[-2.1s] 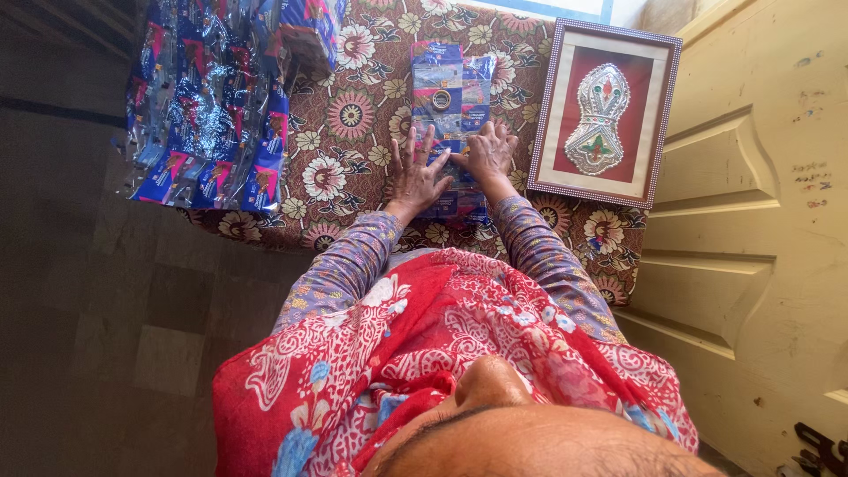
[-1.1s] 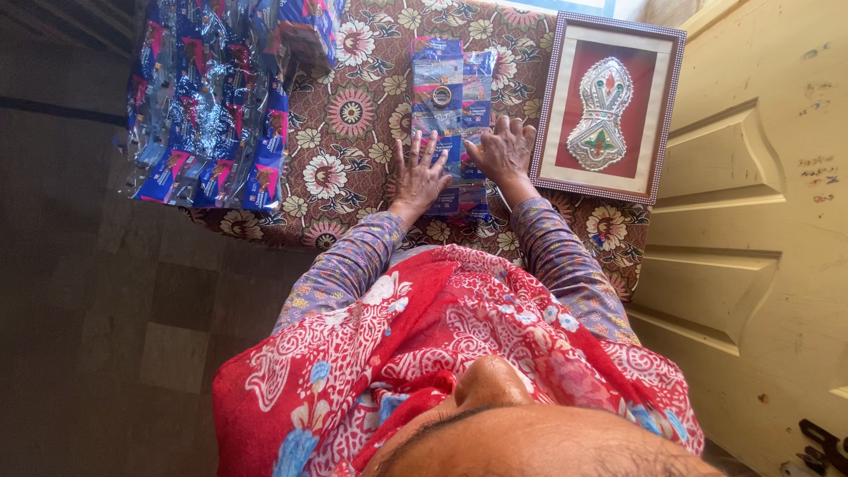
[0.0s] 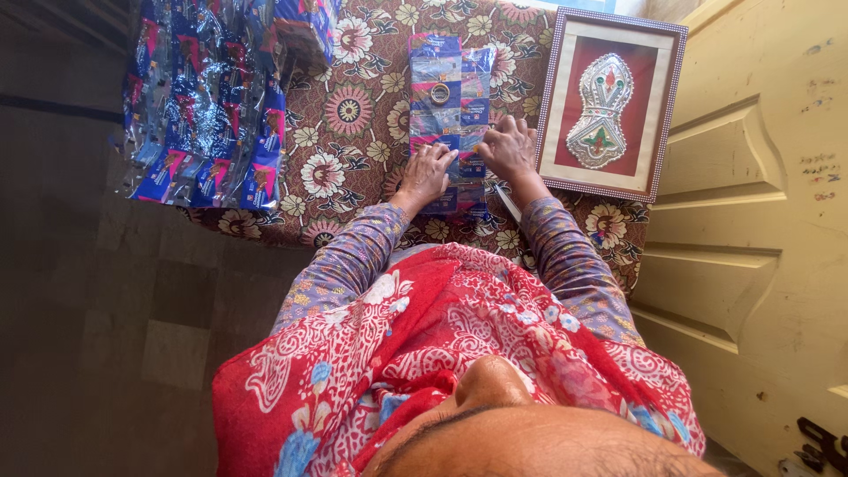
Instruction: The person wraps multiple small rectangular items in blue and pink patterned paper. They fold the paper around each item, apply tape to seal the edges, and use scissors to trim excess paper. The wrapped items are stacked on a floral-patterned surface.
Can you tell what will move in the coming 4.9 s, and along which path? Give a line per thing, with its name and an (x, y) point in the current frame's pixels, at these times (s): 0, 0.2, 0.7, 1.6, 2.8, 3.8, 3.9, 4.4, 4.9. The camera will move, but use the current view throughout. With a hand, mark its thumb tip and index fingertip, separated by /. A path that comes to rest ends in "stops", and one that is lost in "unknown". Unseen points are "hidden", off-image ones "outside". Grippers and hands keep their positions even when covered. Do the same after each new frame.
small yellow tape roll: hidden hidden (483, 146) (488, 146) (495, 150) (496, 151) (496, 151) (499, 149) (502, 146)
black-handled scissors: (514, 212) (514, 212) (514, 212) (514, 212) (514, 212) (514, 212) (514, 212) (514, 212) (568, 231)
left hand: (444, 175)/(454, 150) (443, 174)/(455, 150) (441, 173)/(459, 151) (446, 160)/(467, 150) (457, 159)/(477, 147) (434, 178)/(447, 164) (441, 183)/(451, 168) (503, 155)/(501, 142) (493, 142)/(490, 142)
right hand: (483, 144)/(489, 148) (475, 146)/(488, 147) (464, 157)/(492, 146) (491, 152)/(494, 144) (486, 154)/(504, 154) (514, 169)/(522, 166) (516, 189)/(524, 191) (532, 246)/(540, 235) (533, 256)/(542, 248)

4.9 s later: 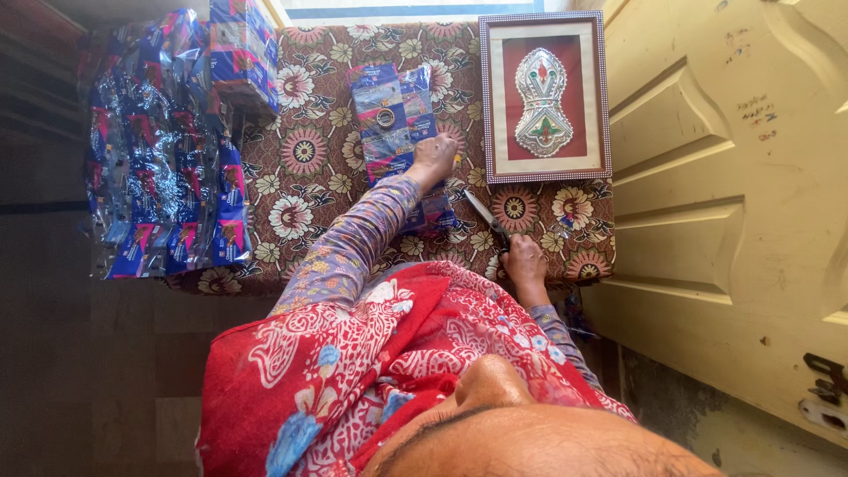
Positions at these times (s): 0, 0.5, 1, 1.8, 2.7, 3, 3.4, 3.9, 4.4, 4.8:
small yellow tape roll: (456, 158) (453, 155) (453, 154) (461, 149) (397, 182) (409, 200) (410, 204) (405, 175) (415, 156) (415, 159)
black-handled scissors: (494, 224) (478, 227) (465, 222) (453, 211) (454, 198) hidden hidden hidden hidden hidden
left hand: (447, 155)/(444, 156) (453, 159)/(445, 154) (454, 157)/(446, 154) (460, 154)/(455, 149) (403, 196)/(396, 189) (411, 213)/(405, 206) (411, 217)/(405, 210) (403, 186)/(401, 175) (393, 171)/(399, 159) (400, 168)/(403, 167)
right hand: (510, 255)/(517, 245) (481, 252)/(485, 246) (454, 243)/(474, 241) (443, 229)/(458, 230) (460, 208)/(467, 193) (430, 185)/(437, 159) (426, 186)/(437, 163) (410, 180)/(407, 158) (422, 160)/(418, 152) (418, 165)/(415, 156)

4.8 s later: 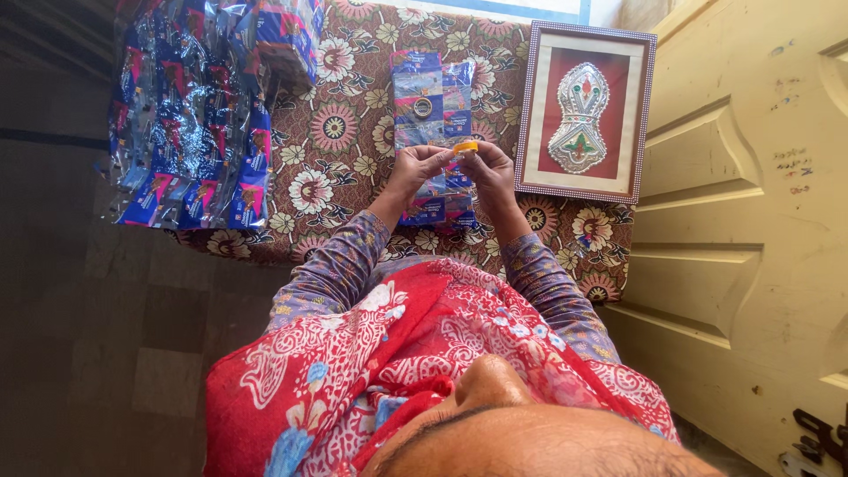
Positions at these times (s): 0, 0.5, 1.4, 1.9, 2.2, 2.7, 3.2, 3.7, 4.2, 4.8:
small yellow tape roll: (465, 147) (462, 156) hidden hidden hidden hidden hidden hidden hidden (475, 120)
left hand: (448, 154)/(450, 154) (445, 152)/(446, 156) (428, 127)/(421, 129) (422, 124)/(415, 128) (423, 127)/(416, 130) (430, 146)/(429, 121) (444, 154)/(436, 123) (443, 156)/(437, 123) (443, 158)/(438, 122) (434, 156)/(448, 121)
right hand: (469, 153)/(467, 143) (471, 161)/(463, 157) (452, 127)/(478, 127) (439, 122)/(458, 114) (442, 125)/(457, 113) (439, 124)/(457, 115) (448, 122)/(463, 120) (450, 119)/(473, 120) (457, 128)/(483, 120) (457, 128)/(478, 120)

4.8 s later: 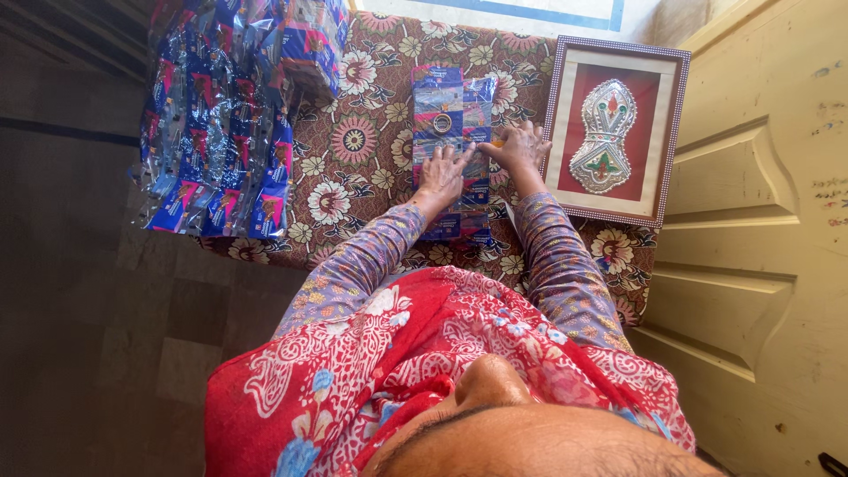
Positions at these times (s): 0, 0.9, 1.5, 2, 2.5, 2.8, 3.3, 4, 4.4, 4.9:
small yellow tape roll: (498, 142) (499, 143) (499, 143) (499, 143) (507, 141) (512, 140) (507, 138) (513, 140) stops
black-handled scissors: (511, 217) (511, 217) (511, 217) (511, 217) (511, 217) (545, 247) (548, 244) (521, 218) (512, 204) (509, 194)
left hand: (453, 175)/(470, 141) (444, 176)/(439, 142) (445, 178)/(437, 143) (447, 176)/(442, 137) (513, 141)/(511, 123) (512, 145)/(511, 134) (507, 139)/(502, 133) (508, 143)/(509, 138) stops
right hand: (479, 149)/(501, 141) (454, 167)/(449, 140) (481, 168)/(483, 141) (509, 199)/(515, 181) (540, 270)/(546, 260) (533, 277)/(546, 266) (532, 273)/(541, 267) (494, 237)/(512, 240) (483, 220)/(502, 229) (482, 208)/(499, 217)

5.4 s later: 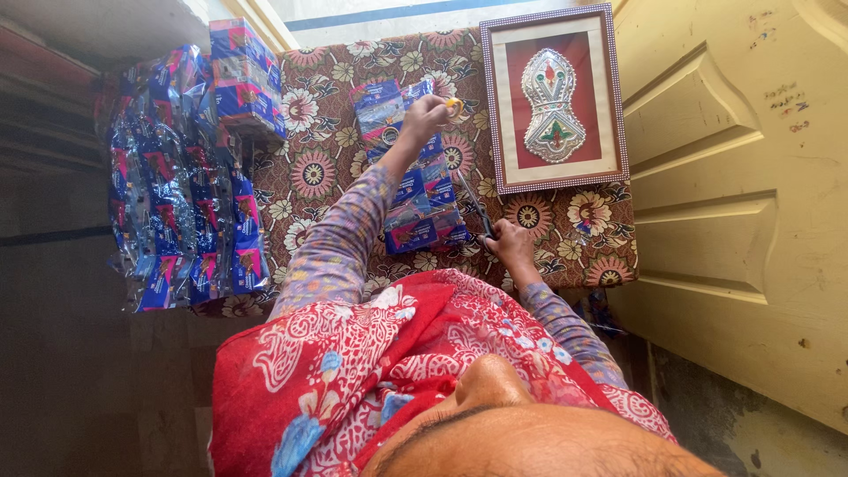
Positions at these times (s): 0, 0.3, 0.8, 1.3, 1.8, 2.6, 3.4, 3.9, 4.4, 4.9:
small yellow tape roll: (452, 105) (405, 163) (398, 212) (399, 209) (400, 212) (397, 209) (417, 185) (418, 192) (419, 198) hidden
left hand: (445, 108)/(448, 109) (393, 150)/(413, 148) (390, 206)/(386, 161) (390, 204)/(388, 164) (391, 205)/(387, 164) (393, 202)/(381, 158) (406, 199)/(395, 170) (407, 194)/(407, 190) (409, 193)/(406, 192) (401, 168)/(398, 170)
right hand: (482, 238)/(496, 236) (499, 249)/(506, 237) (432, 189)/(434, 160) (424, 182)/(426, 150) (424, 181)/(444, 153) (436, 170)/(449, 154) (417, 189)/(418, 181) (417, 193)/(417, 187) (421, 201)/(420, 205) (416, 167)/(436, 173)

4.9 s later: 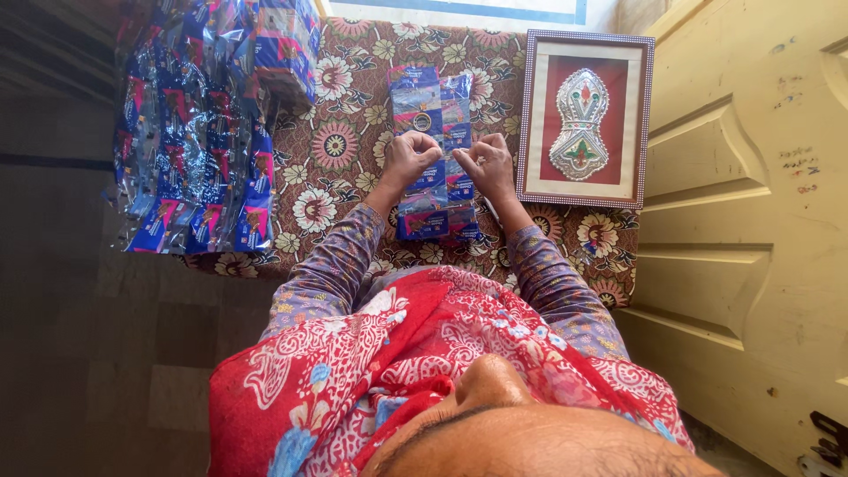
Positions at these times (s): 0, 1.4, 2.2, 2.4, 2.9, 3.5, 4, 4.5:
left hand: (438, 151)/(434, 152) (453, 137)/(447, 123) (442, 98)/(437, 101) (438, 92)/(430, 97) (433, 100)/(425, 104) (428, 110)/(423, 87) (437, 125)/(435, 100) (440, 129)/(436, 97)
right hand: (455, 152)/(471, 163) (465, 96)/(480, 105) (463, 93)/(480, 105) (457, 96)/(475, 103) (443, 99)/(459, 93) (442, 106)/(456, 98) (442, 103)/(455, 93) (453, 95)/(464, 96)

